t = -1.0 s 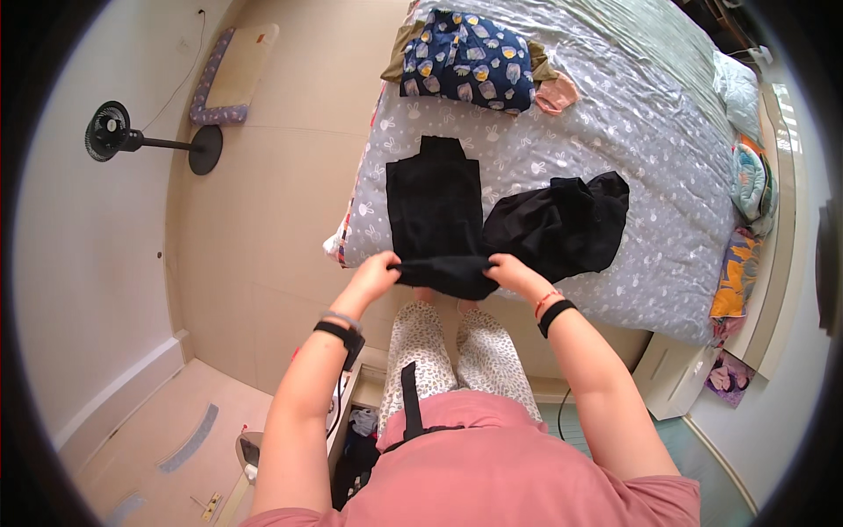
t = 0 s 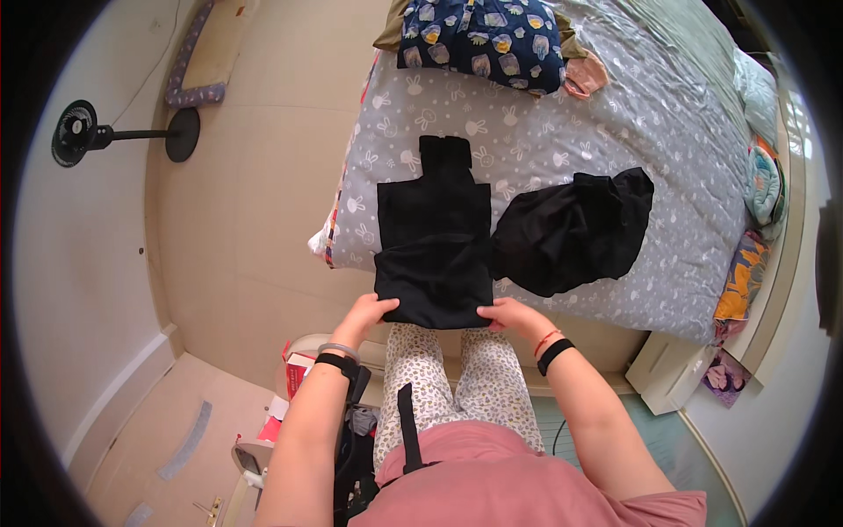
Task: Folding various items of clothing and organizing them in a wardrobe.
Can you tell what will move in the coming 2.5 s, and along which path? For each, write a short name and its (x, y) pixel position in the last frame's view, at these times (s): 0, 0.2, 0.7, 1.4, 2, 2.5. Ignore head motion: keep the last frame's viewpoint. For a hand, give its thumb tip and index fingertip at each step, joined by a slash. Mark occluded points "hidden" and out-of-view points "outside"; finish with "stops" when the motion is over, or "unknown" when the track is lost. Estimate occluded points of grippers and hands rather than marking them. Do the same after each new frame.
black turtleneck top: (435, 244) (430, 211) (422, 197) outside (527, 13) (527, 13)
left hand: (396, 294)/(393, 294) (377, 229)/(379, 227) (410, 223)/(420, 232) outside (435, 242)/(436, 240) (511, 248)/(505, 244)
right hand: (476, 301)/(478, 308) (497, 216)/(486, 218) (463, 232)/(458, 245) (576, 15)/(562, 8) (595, 222)/(610, 230) (507, 293)/(517, 280)

